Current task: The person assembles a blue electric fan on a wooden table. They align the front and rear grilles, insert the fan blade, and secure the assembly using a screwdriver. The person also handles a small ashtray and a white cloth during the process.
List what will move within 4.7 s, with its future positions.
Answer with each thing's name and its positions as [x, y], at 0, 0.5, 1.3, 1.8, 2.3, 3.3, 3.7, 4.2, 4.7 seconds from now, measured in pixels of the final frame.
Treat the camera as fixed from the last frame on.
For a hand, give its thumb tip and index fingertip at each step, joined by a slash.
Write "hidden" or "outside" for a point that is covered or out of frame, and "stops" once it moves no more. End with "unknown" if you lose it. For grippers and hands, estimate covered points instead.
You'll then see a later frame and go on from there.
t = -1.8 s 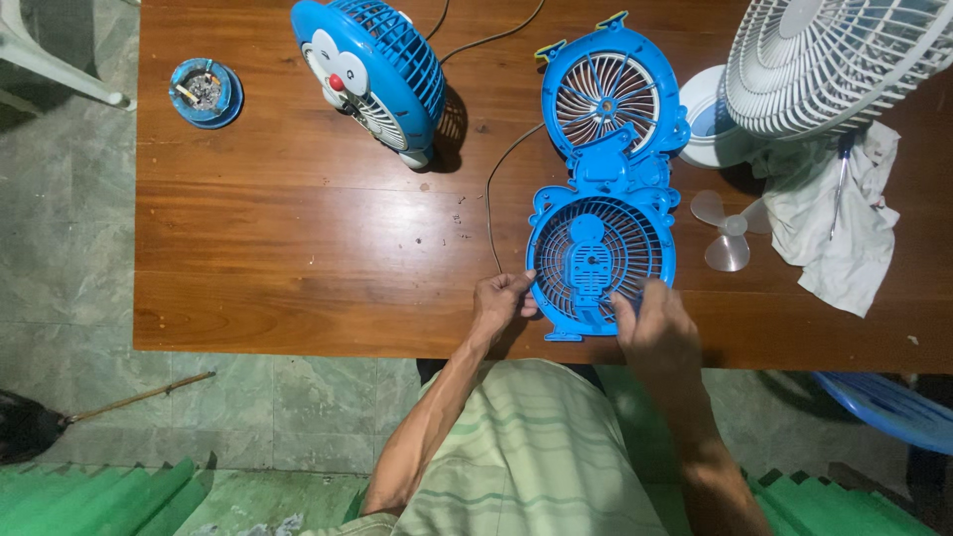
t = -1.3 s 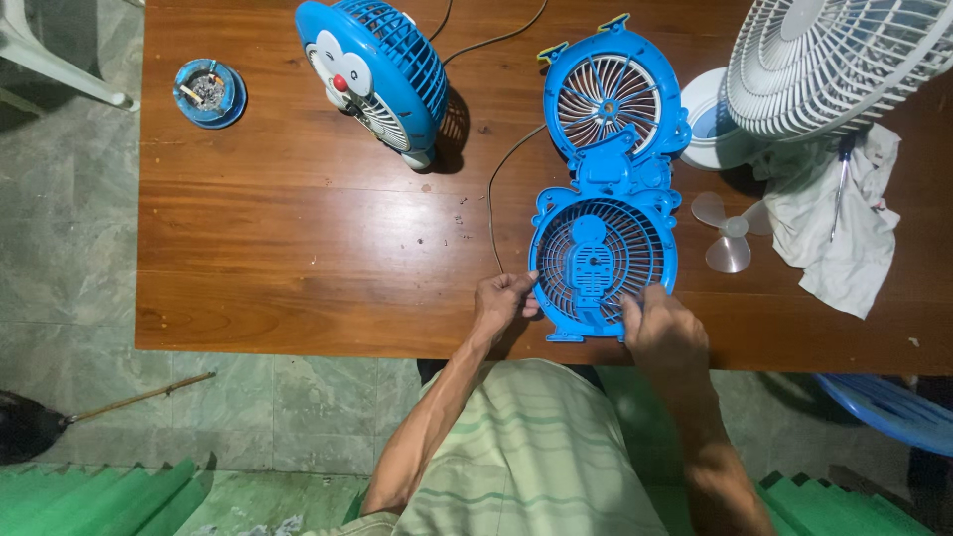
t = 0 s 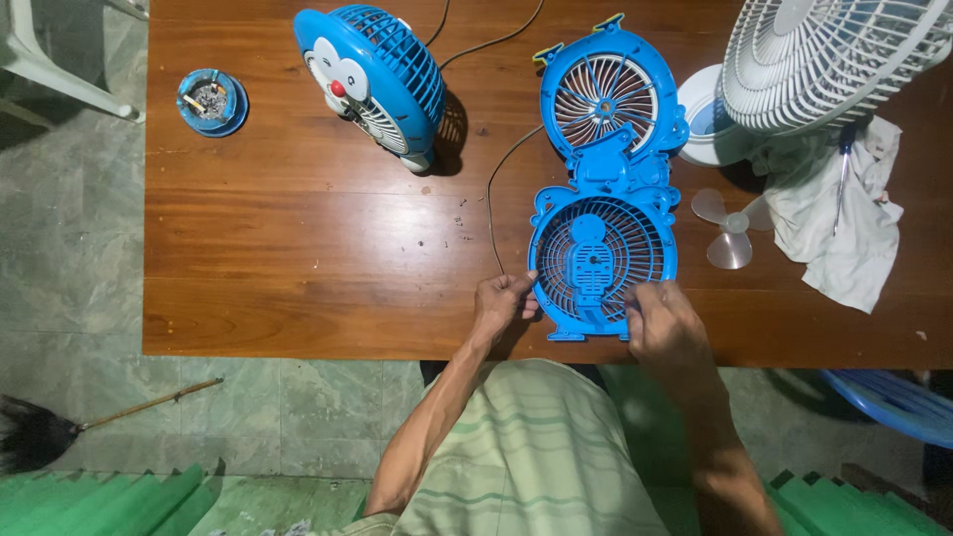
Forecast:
purple-handled screwdriver: [636, 304] [644, 305] [639, 305] [693, 311] [675, 308] [649, 299] [634, 302] stops
right hand: [627, 307]/[634, 296] [627, 304]/[646, 298] [630, 308]/[636, 301] [691, 313]/[703, 301] [672, 306]/[678, 299] [631, 303]/[648, 294] [623, 308]/[641, 306] [631, 314]/[634, 296] [621, 311]/[629, 299]

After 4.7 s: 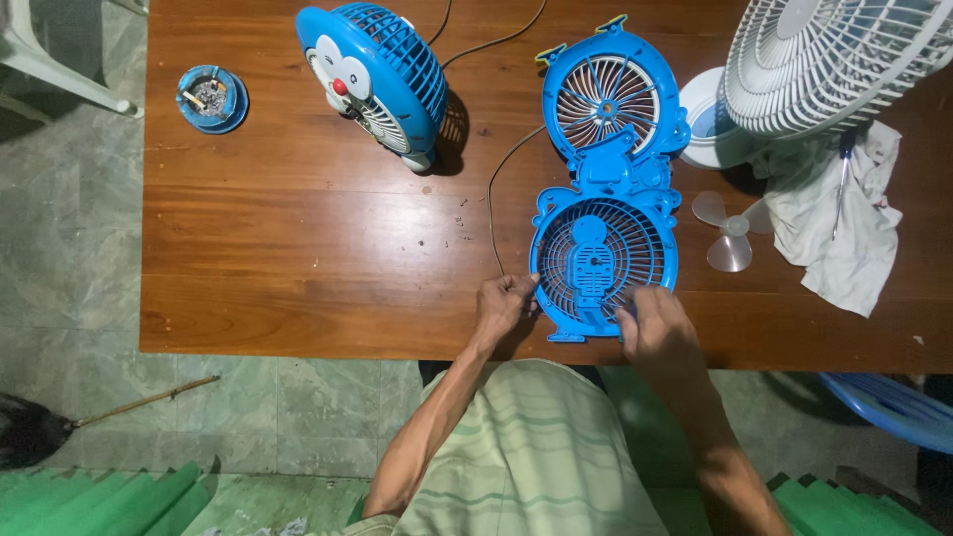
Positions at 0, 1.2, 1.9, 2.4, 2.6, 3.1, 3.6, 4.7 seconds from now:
purple-handled screwdriver: [631, 305] [638, 303] [638, 307] [644, 309] [675, 309] [708, 319] [737, 305] [671, 298]
left hand: [536, 275]/[533, 298] [533, 273]/[532, 294] [535, 274]/[532, 298] [532, 274]/[531, 298] [531, 275]/[529, 297] [540, 284]/[534, 289] [545, 281]/[536, 279] [544, 271]/[538, 277]
right hand: [621, 314]/[629, 301] [628, 310]/[639, 302] [631, 313]/[637, 307] [641, 316]/[644, 306] [670, 311]/[679, 302] [708, 310]/[717, 306] [730, 292]/[743, 291] [650, 305]/[675, 294]

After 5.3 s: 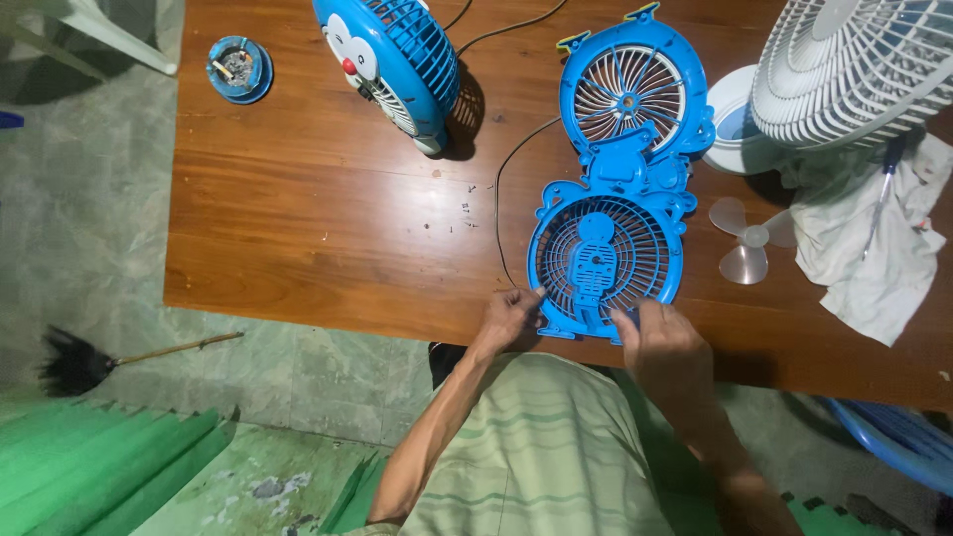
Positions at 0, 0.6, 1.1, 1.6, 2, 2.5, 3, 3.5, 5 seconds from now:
purple-handled screwdriver: [631, 313] [620, 329] [603, 319] [590, 316] [587, 313] [600, 315] [588, 319] [616, 324] [638, 278]
opened blue fan housing: [605, 264] [598, 268] [599, 269] [599, 268] [600, 269] [598, 270] [595, 270] [595, 272] [588, 273]
left hand: [541, 288]/[540, 310] [541, 298]/[540, 316] [540, 296]/[540, 313] [542, 297]/[542, 313] [541, 298]/[541, 314] [540, 298]/[540, 313] [537, 298]/[536, 312] [529, 295]/[529, 311] [517, 277]/[517, 299]
right hand: [615, 319]/[638, 316] [603, 319]/[629, 341] [595, 320]/[605, 311] [590, 322]/[593, 317] [584, 323]/[587, 312] [590, 317]/[601, 308] [585, 326]/[587, 316] [615, 331]/[626, 314] [621, 276]/[650, 281]

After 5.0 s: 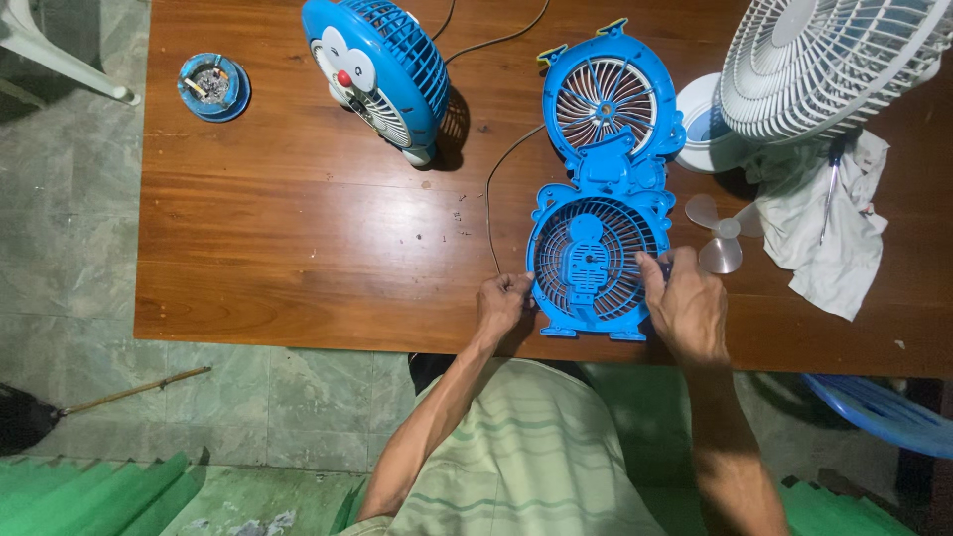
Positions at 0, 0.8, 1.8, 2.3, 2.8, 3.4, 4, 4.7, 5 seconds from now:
right hand: [642, 259]/[666, 263] [646, 285]/[650, 274] [641, 273]/[645, 261] [637, 263]/[655, 267] [641, 256]/[658, 264] [637, 269]/[649, 266] [639, 267]/[650, 264] [646, 268]/[662, 261] [645, 266]/[660, 266]

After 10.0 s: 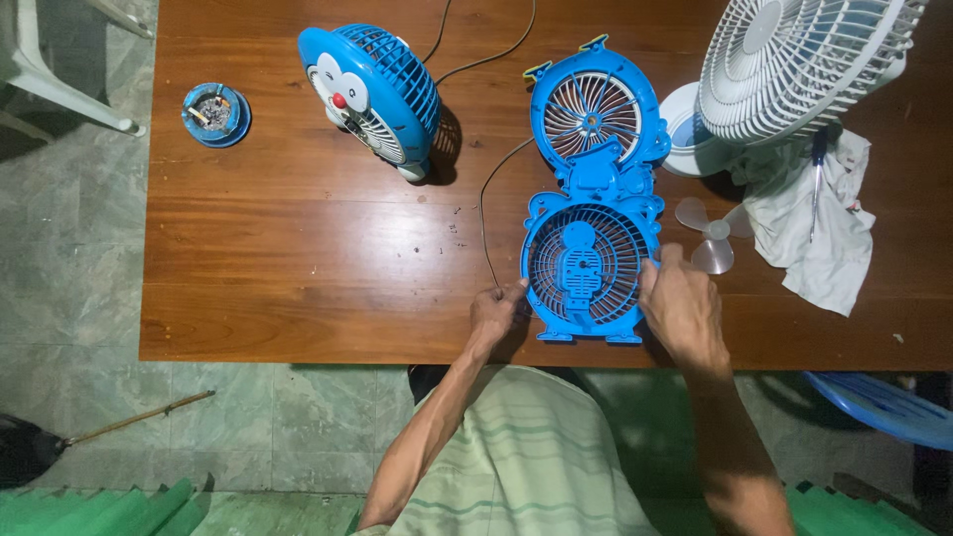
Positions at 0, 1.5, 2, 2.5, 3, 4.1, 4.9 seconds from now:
purple-handled screwdriver: [652, 264] [644, 262] [645, 265] [648, 267] [643, 278] [610, 261] [595, 268]
left hand: [523, 281]/[526, 304] [525, 282]/[527, 302] [525, 282]/[528, 303] [525, 284]/[529, 304] [526, 282]/[528, 306] [532, 290]/[527, 289] [536, 300]/[529, 293]
right hand: [643, 264]/[662, 262] [644, 270]/[645, 257] [637, 270]/[653, 260] [643, 270]/[653, 260] [638, 279]/[642, 268] [599, 262]/[622, 263] [589, 274]/[604, 265]

